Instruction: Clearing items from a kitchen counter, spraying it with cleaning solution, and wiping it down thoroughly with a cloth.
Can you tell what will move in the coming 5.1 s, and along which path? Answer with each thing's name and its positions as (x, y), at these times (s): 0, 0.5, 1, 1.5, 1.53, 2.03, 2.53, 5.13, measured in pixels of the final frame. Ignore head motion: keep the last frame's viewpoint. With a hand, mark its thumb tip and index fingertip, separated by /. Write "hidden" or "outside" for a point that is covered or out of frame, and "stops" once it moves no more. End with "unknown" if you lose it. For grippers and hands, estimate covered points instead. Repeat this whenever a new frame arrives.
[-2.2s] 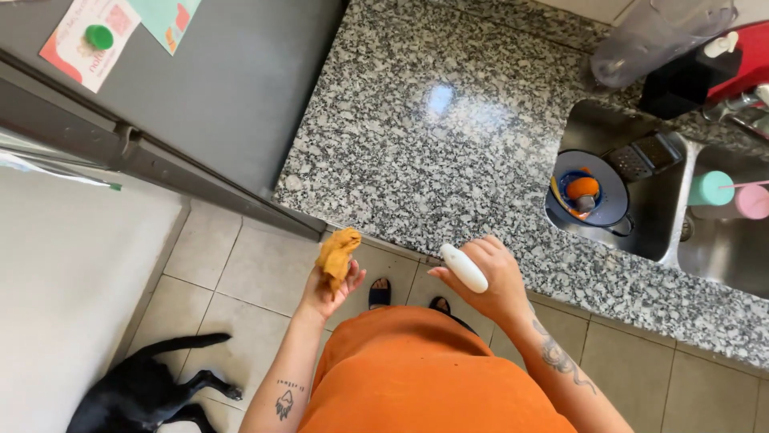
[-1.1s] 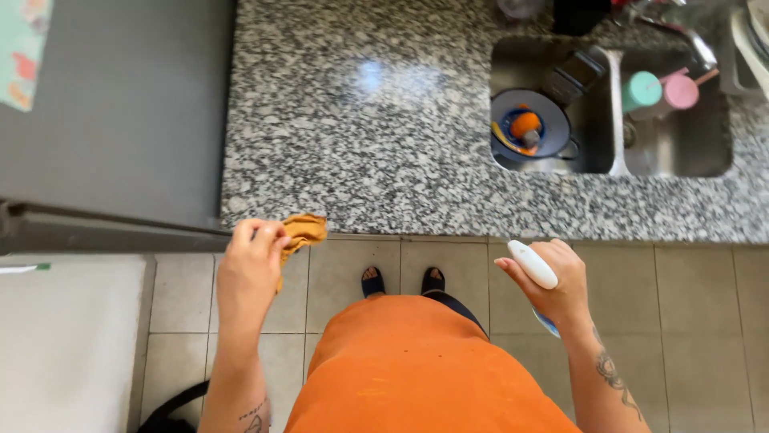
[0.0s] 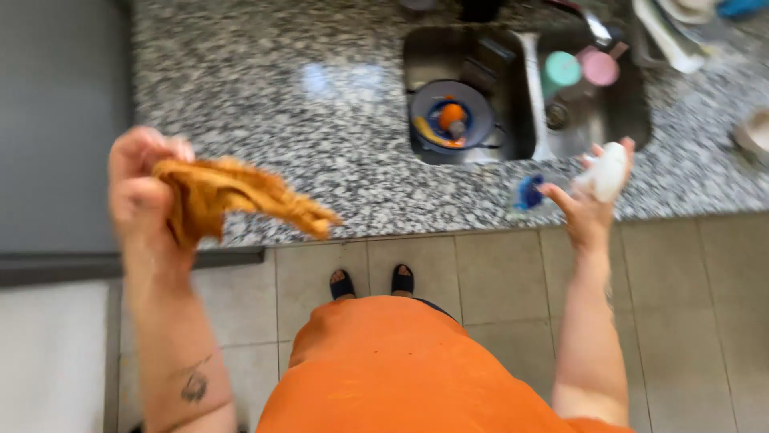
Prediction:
orange cleaning cloth: (228, 195) (347, 152) (358, 190) (357, 233) (357, 234) (357, 182) (363, 15) (185, 79)
left hand: (153, 186)/(171, 151) (350, 164)/(354, 143) (300, 169)/(286, 156) (301, 213)/(298, 213) (309, 208)/(308, 210) (260, 239)/(269, 240) (284, 269)/(288, 269) (287, 315)/(292, 315)
right hand: (543, 187)/(626, 144) (474, 243)/(473, 241) (417, 165)/(426, 153) (411, 212)/(412, 217) (405, 207)/(409, 212) (330, 192)/(334, 161) outside (205, 92)/(168, 85)

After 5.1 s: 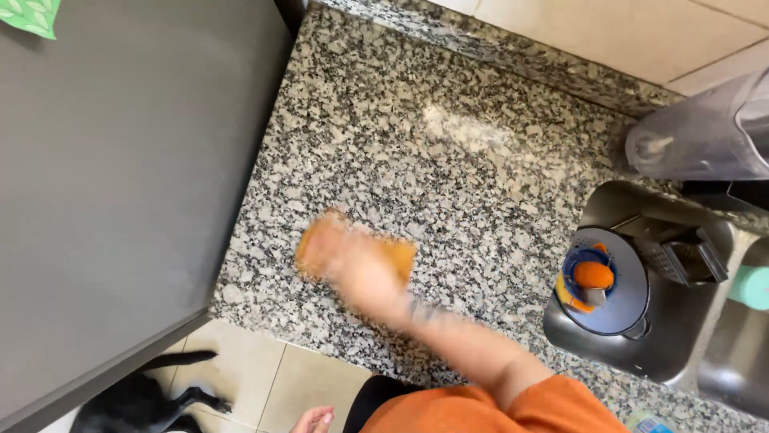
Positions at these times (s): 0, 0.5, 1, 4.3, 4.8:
orange cleaning cloth: (354, 256) (549, 167) (541, 304) (533, 118) (279, 131)
left hand: (328, 416)/(330, 410) (317, 424)/(320, 418) (321, 402)/(323, 398) (304, 351)/(308, 365) (308, 406)/(317, 406)
right hand: (371, 277)/(335, 267) (529, 156)/(524, 145) (525, 287)/(503, 263) (514, 134)/(525, 90) (277, 146)/(263, 131)

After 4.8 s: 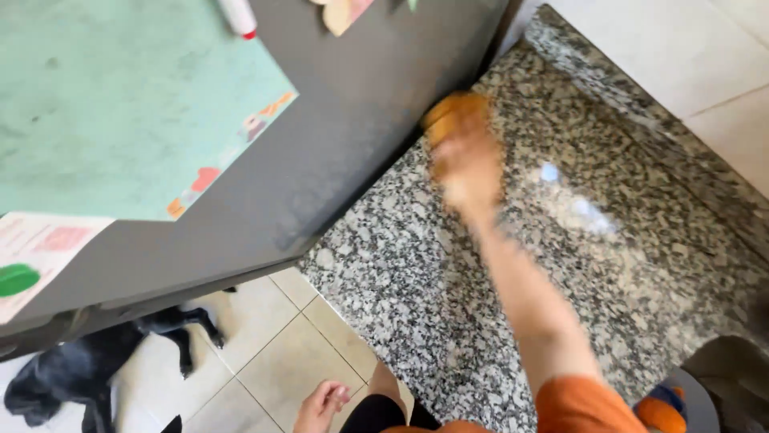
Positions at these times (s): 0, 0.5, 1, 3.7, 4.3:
orange cleaning cloth: (460, 138) (608, 178) (563, 336) (291, 257) (413, 331)
left hand: (341, 388)/(346, 393) (320, 426)/(323, 426) (332, 405)/(332, 405) (194, 376)/(202, 369) (224, 397)/(231, 391)
right hand: (450, 150)/(446, 132) (594, 177)/(601, 175) (547, 340)/(550, 308) (305, 250)/(318, 240) (382, 328)/(403, 306)

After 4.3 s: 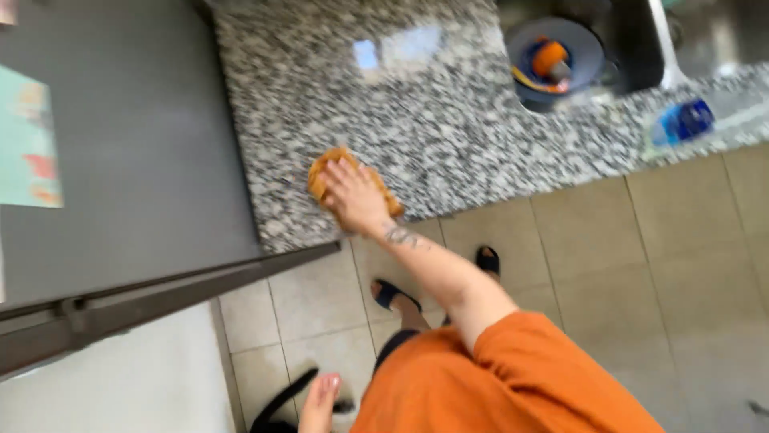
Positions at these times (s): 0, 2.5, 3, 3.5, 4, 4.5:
orange cleaning cloth: (348, 183) hidden hidden (606, 146) stops
purple and white dish rack: hidden hidden hidden outside (409, 115) (377, 59)

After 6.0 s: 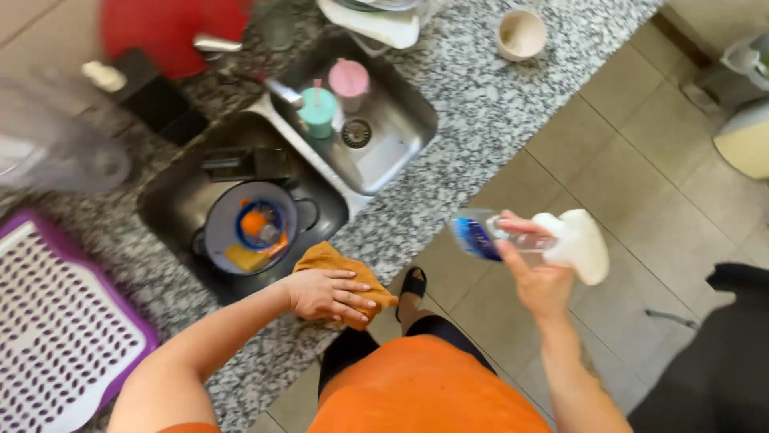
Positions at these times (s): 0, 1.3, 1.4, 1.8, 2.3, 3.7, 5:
orange cleaning cloth: (342, 283) (397, 131) (379, 167) (382, 211) (353, 184) (288, 167) (369, 220)
clear spray bottle with white trigger: (523, 239) outside outside outside outside stops
left hand: (337, 319)/(369, 317) (406, 135)/(391, 121) (371, 169)/(359, 164) (383, 209)/(358, 208) (333, 189)/(315, 183) (206, 247)/(222, 192) unknown
right hand: (492, 240)/(500, 231) outside outside outside (395, 149)/(393, 135) (354, 136)/(325, 121) unknown

